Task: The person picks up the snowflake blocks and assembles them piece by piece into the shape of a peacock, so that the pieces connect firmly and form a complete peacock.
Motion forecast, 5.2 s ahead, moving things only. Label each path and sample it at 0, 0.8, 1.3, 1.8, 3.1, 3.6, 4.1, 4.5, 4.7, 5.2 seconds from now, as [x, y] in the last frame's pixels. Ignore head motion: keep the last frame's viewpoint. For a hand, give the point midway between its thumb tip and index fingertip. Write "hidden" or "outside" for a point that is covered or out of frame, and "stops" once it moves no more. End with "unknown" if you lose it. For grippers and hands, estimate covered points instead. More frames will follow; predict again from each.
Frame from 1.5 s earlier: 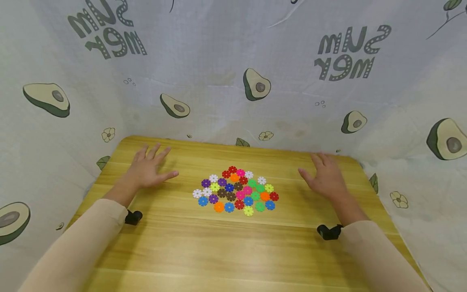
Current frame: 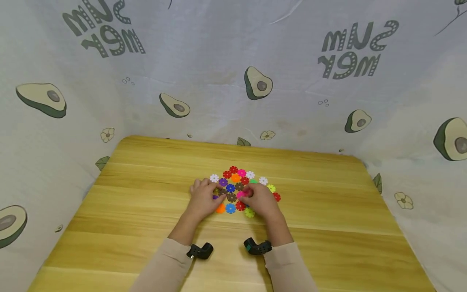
pink snowflake block: [241, 195] [240, 194] [235, 187] [233, 188] [225, 180] [224, 180] [224, 181] hidden hidden hidden
brown snowflake block: [231, 197] [231, 197] [231, 197] [231, 197] [232, 199] [233, 198] [236, 184] stops
left hand: [232, 194] [233, 195] [232, 186] [232, 186] [231, 184] [231, 185] stops
right hand: [249, 197] [248, 195] [244, 188] [242, 189] [241, 199] [241, 200] [247, 185] stops

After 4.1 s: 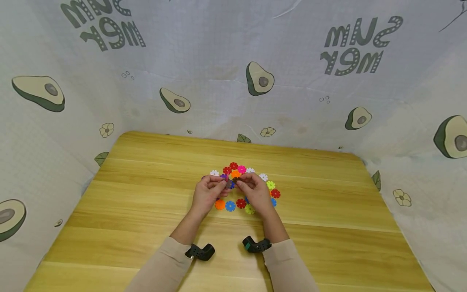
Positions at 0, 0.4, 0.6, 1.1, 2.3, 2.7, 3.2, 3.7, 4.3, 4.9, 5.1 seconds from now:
pink snowflake block: hidden hidden hidden hidden [248, 186] [248, 185] [240, 182] [238, 183] [238, 186] hidden hidden
right hand: [247, 181] [246, 182] [245, 182] [245, 182] [257, 188] [257, 185] [250, 183] [247, 184] [247, 186] [269, 178] [270, 183]

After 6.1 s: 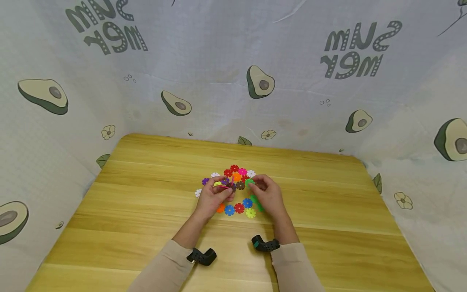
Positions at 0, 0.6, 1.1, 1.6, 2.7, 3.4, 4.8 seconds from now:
green snowflake block: [250, 183] [238, 186] [238, 187] [237, 190] [237, 184] stops
green snowflake block: hidden hidden hidden hidden [254, 197] [247, 190] [239, 191]
right hand: [259, 184] [249, 187] [248, 188] [247, 190] [262, 198] [256, 192] [248, 193]

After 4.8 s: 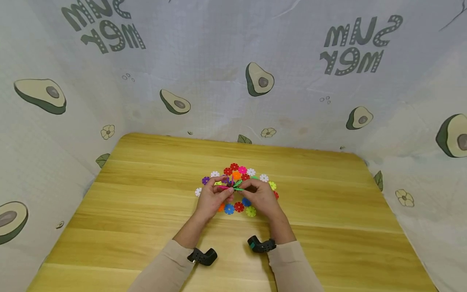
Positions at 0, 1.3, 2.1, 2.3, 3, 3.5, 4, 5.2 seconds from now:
green snowflake block: [238, 183] [238, 190] [238, 193] [237, 190] stops
light blue snowflake block: [246, 202] [241, 181] [238, 183] [236, 180] [230, 178] stops
yellow snowflake block: [273, 186] hidden hidden hidden [271, 186] [254, 181] [244, 184] [239, 185]
right hand: [248, 191] [252, 181] [250, 181] [265, 175] [280, 187] [266, 181] [256, 184] [251, 184]

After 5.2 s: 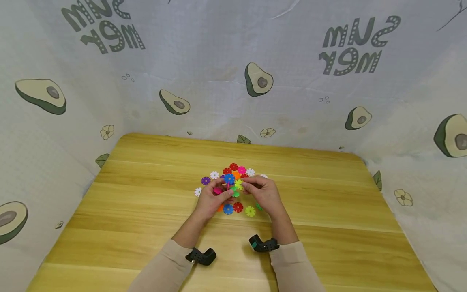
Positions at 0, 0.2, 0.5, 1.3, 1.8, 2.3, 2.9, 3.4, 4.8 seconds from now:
green snowflake block: [236, 194] [236, 194] [236, 193] [237, 191] [237, 187] [235, 185] [232, 184] [229, 183] hidden
light blue snowflake block: [229, 179] [229, 179] [228, 179] [227, 176] [224, 178] [221, 176] [219, 176] [219, 173] [237, 183]
yellow snowflake block: [239, 185] [238, 185] [237, 184] [238, 180] [236, 178] [233, 176] [232, 175] [230, 174] [236, 193]
white snowflake block: [263, 176] [263, 176] [263, 176] [263, 183] [263, 183] [244, 181] [240, 182] [236, 183] [227, 201]
right hand: [250, 184] [250, 184] [251, 181] [269, 182] [272, 183] [256, 181] [251, 183] [249, 183] [257, 181]

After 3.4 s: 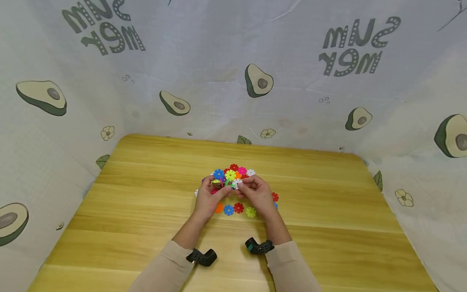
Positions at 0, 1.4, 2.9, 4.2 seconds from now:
light blue snowflake block: [219, 174] [237, 184] [240, 192] [232, 191]
yellow snowflake block: [231, 175] [236, 194] [234, 201] [222, 198]
white snowflake block: [236, 184] [227, 202] [225, 204] hidden
green snowflake block: hidden [249, 182] [238, 180] [232, 180]
right hand: [249, 184] [258, 182] [248, 180] [243, 191]

